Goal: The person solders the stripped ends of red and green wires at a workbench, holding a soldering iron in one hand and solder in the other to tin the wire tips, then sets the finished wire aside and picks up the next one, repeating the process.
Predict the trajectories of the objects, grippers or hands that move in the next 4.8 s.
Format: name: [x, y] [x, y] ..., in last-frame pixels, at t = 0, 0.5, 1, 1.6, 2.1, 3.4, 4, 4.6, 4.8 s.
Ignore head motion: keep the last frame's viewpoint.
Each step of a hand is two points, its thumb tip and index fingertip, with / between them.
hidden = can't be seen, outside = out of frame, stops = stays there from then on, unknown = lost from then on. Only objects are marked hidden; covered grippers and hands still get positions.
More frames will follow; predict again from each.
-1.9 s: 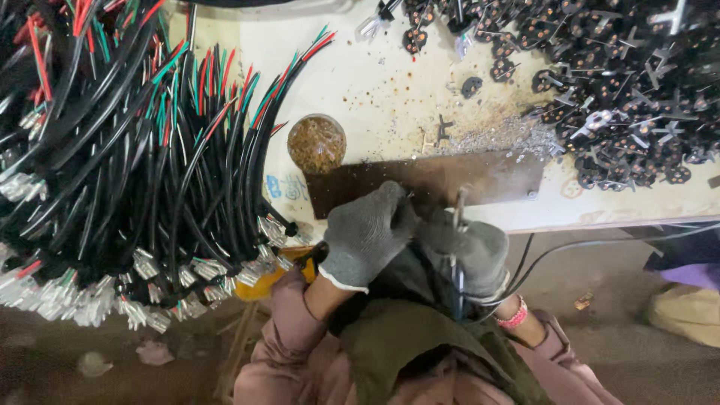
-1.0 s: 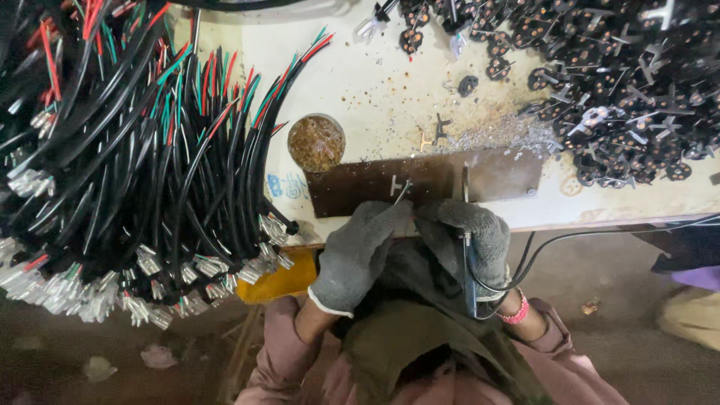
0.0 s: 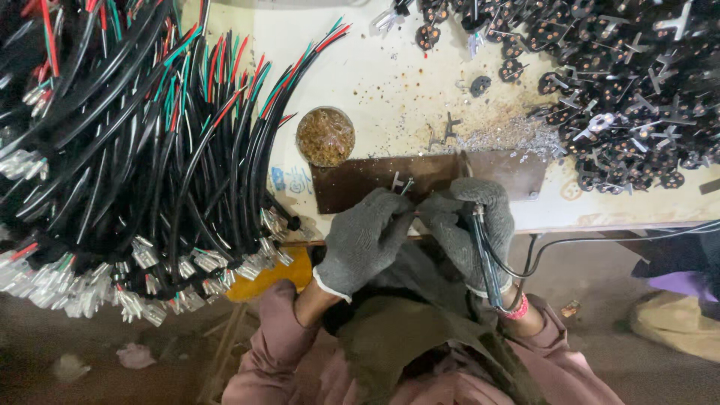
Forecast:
soldering iron with blue handle: [478, 231] [481, 223] [491, 226] [468, 236] [459, 229] [465, 266] [471, 258] [469, 258] [463, 261]
black cable with red and green wires: [403, 207] [413, 204] [268, 167] [383, 215] [404, 200] stops
left hand: [407, 218]/[404, 208] [414, 215]/[411, 213] [293, 173]/[288, 173] [391, 225]/[389, 219] [398, 215]/[403, 201] [409, 209]/[405, 199] stops
right hand: [432, 221]/[460, 193] [436, 210]/[469, 184] [449, 212]/[464, 196] [429, 214]/[446, 204] [429, 215]/[435, 201] [442, 245]/[441, 235] [449, 245]/[447, 230] stops

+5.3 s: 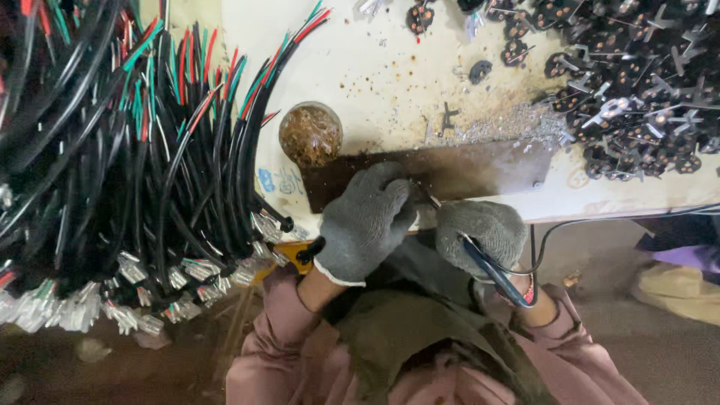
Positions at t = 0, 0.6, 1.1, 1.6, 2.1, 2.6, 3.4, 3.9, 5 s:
soldering iron with blue handle: [470, 246] [472, 247] [579, 191] [524, 230] [464, 227] [497, 229] [514, 200] [502, 199] [478, 223]
black cable with red and green wires: [405, 189] [409, 188] [385, 179] [386, 179] [388, 183] [415, 187] hidden hidden hidden
small black disc with metal pin: hidden hidden hidden [485, 149] [469, 153] [452, 156] stops
left hand: [410, 208]/[407, 190] [407, 199]/[404, 189] [388, 181]/[382, 180] [386, 184]/[382, 182] [387, 190]/[385, 181] [412, 207]/[408, 195] [440, 273]/[455, 224] [166, 177]/[143, 158] [402, 226]/[406, 213]
right hand: [444, 228]/[444, 218] [450, 235]/[454, 227] [539, 141]/[558, 124] [484, 192]/[506, 190] [468, 209]/[452, 182] [468, 218]/[467, 210] [480, 174]/[488, 172] [473, 177]/[494, 165] [433, 222]/[451, 198]

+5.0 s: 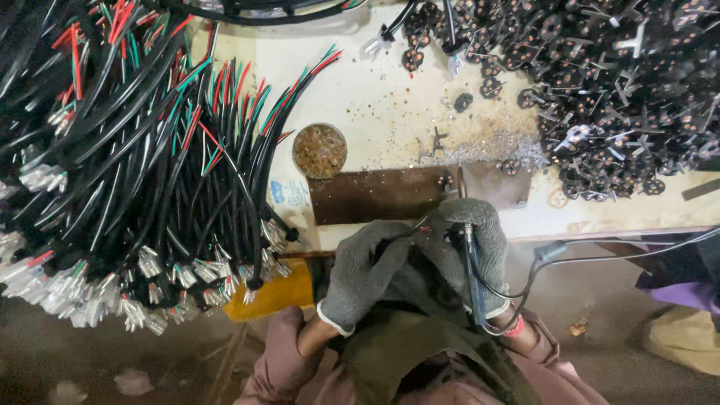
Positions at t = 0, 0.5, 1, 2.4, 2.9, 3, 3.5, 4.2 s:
soldering iron with blue handle: [470, 245] [466, 259] [483, 247] [463, 228] [457, 227] [460, 228] [474, 264] [466, 264]
black cable with red and green wires: [407, 233] [407, 235] [395, 252] [384, 200] [396, 201] [401, 200] [403, 202] [406, 201]
small black disc with metal pin: [446, 180] [446, 180] [446, 180] [428, 188] [420, 189] stops
left hand: [400, 246]/[403, 234] [403, 248]/[405, 232] [415, 251]/[416, 244] [386, 206]/[381, 197] [397, 207]/[391, 196] [405, 207]/[401, 194] [409, 213]/[406, 196] [412, 207]/[408, 207]
right hand: [428, 245]/[444, 222] [427, 244]/[443, 225] [431, 240]/[442, 227] [427, 206]/[444, 197] [420, 206]/[436, 191] [421, 210]/[444, 194] [449, 253]/[449, 232] [441, 257]/[448, 241]

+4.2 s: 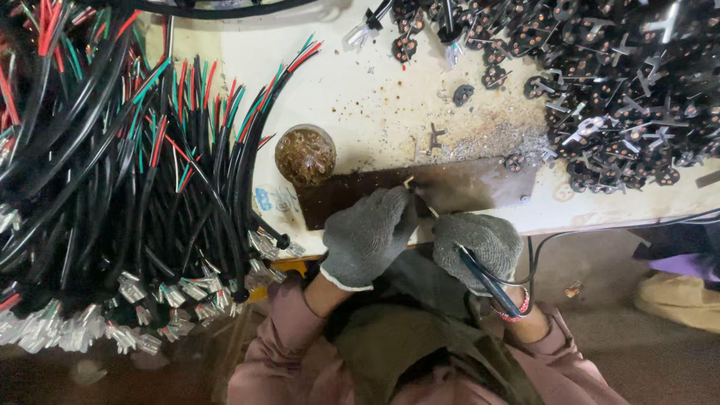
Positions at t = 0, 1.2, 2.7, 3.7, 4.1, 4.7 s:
soldering iron with blue handle: [466, 254] [465, 250] [446, 220] [455, 260] [468, 238] [469, 252]
black cable with red and green wires: [402, 196] [402, 195] [398, 203] [400, 192] [397, 203] [406, 229]
small black disc with metal pin: [412, 186] [411, 186] [406, 191] [405, 186] [399, 184] [418, 203]
left hand: [408, 201]/[404, 202] [411, 212]/[403, 206] [415, 227]/[396, 211] [401, 194]/[396, 193] [398, 229]/[399, 212] [399, 234]/[403, 226]
right hand: [440, 247]/[447, 232] [442, 243]/[447, 228] [418, 204]/[430, 190] [415, 231]/[422, 225] [417, 222]/[428, 215] [425, 238]/[426, 235]

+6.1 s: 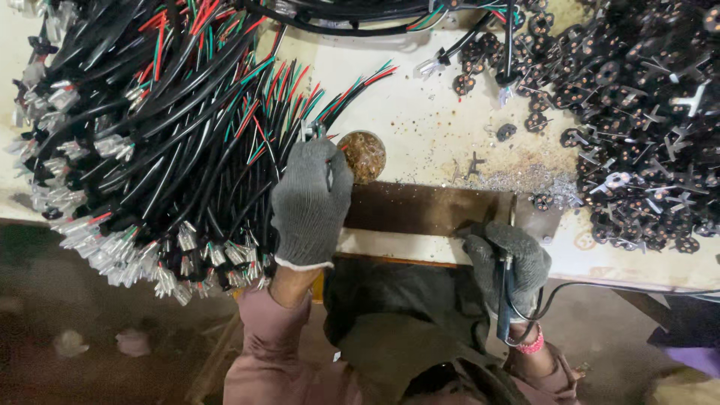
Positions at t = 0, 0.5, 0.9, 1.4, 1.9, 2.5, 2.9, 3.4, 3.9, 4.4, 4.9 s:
soldering iron with blue handle: [506, 268] [481, 265] [486, 263] [482, 261] [483, 260] [487, 293] [471, 301] [480, 298] [474, 299] [484, 297] [489, 287]
black cable with red and green wires: [323, 152] [434, 245] [442, 229] [449, 239] [440, 228] stops
small black disc with metal pin: [312, 132] [440, 218] [451, 220] [456, 223] [452, 222] hidden hidden hidden hidden hidden [450, 229]
left hand: [339, 155]/[335, 149] [432, 255]/[431, 250] [436, 239]/[438, 227] [443, 243]/[450, 229] [437, 235]/[442, 221] [436, 236]/[442, 222] [439, 241]/[436, 230] [442, 246]/[440, 231] [439, 244]/[440, 228] [442, 245]/[440, 233] [439, 234]/[441, 225]
right hand: [471, 239]/[493, 232] [454, 245]/[459, 229] [459, 230]/[471, 222] [451, 249]/[467, 227] [451, 245]/[466, 226] [458, 280]/[470, 253] [459, 280]/[459, 273] [459, 281]/[465, 267] [462, 287]/[461, 268] [467, 278]/[471, 263] [471, 275]/[474, 260]

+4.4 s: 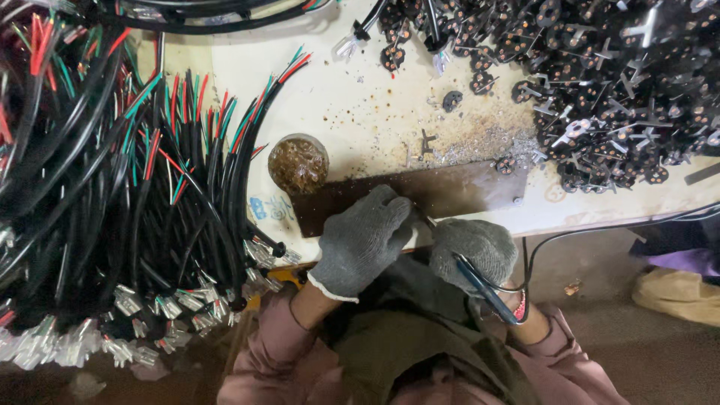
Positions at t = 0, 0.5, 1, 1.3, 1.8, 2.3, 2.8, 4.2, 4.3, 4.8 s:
soldering iron with blue handle: [464, 264] [466, 252] [465, 258] [469, 256] [485, 248] [489, 238] [475, 223] [455, 226] [475, 231] [499, 216]
black cable with red and green wires: [409, 209] [403, 208] [407, 210] [406, 209] [368, 212] [376, 207] [378, 207] [397, 210] [380, 219] hidden
small black disc with metal pin: hidden [412, 210] [414, 211] [414, 209] [376, 206] [383, 203] [385, 204] hidden hidden hidden
small black disc with metal pin: hidden hidden hidden hidden hidden [447, 191] hidden [437, 164] stops
left hand: [409, 226]/[404, 215] [402, 217]/[402, 208] [403, 217]/[400, 211] [404, 219]/[399, 209] [369, 211]/[366, 206] [378, 211]/[376, 202] [376, 213]/[373, 203] [392, 228]/[384, 204] [377, 232]/[370, 209] [441, 293]/[441, 262]
right hand: [444, 249]/[444, 234] [447, 244]/[447, 228] [440, 244]/[443, 234] [443, 247]/[443, 228] [466, 240]/[463, 221] [460, 213]/[464, 207] [454, 199]/[459, 182] [425, 209]/[446, 198] [434, 206]/[464, 192] [457, 194]/[470, 170]

